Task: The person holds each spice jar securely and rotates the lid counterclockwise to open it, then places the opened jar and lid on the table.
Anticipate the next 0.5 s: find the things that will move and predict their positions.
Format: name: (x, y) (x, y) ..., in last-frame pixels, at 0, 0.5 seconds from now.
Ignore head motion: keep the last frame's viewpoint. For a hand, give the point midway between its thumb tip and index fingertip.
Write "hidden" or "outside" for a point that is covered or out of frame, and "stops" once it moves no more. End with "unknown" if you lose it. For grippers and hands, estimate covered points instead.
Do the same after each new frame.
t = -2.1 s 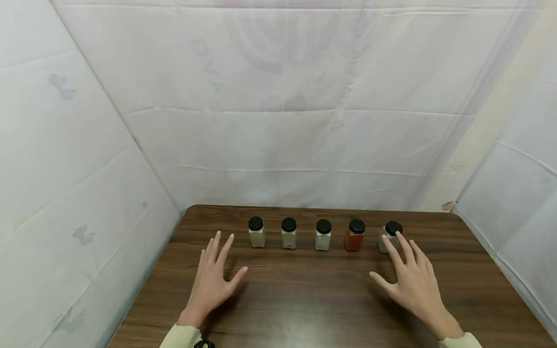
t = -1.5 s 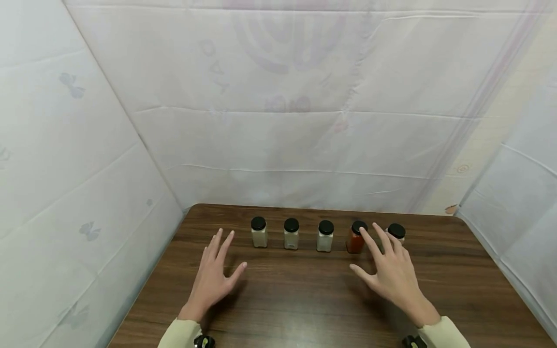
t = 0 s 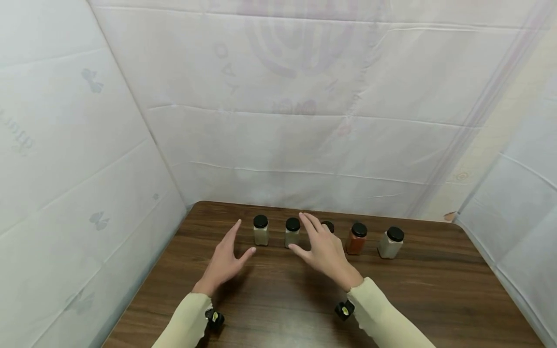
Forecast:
right hand: (287, 230) (270, 227)

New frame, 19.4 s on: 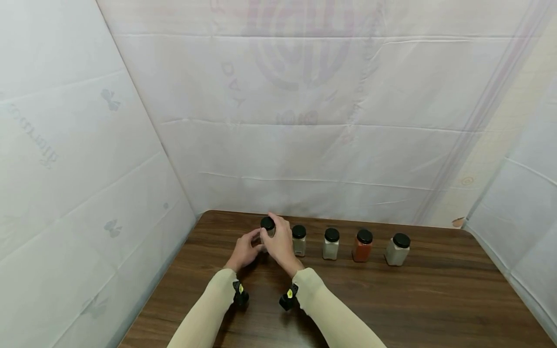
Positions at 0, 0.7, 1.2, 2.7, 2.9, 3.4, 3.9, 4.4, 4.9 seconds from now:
black spice jar lid: (267, 223) (267, 223) (268, 226) (274, 234) (272, 238) (272, 247) (270, 255) (269, 263) (267, 265)
right hand: (258, 220) (258, 220) (256, 222) (262, 236) (261, 240) (260, 247) (260, 256) (260, 264) (258, 267)

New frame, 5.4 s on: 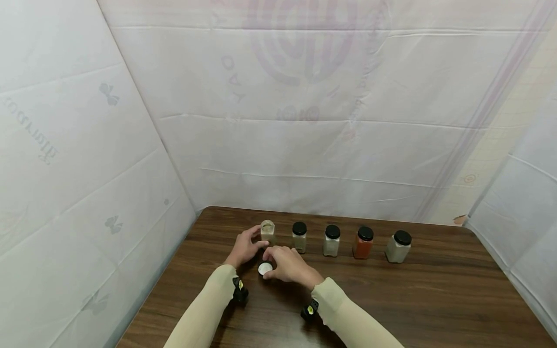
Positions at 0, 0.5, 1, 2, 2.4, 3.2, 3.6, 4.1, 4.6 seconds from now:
right hand: (256, 270) (254, 275) (253, 278) (252, 278) (252, 279) (258, 269) (259, 266) (261, 263) (265, 259)

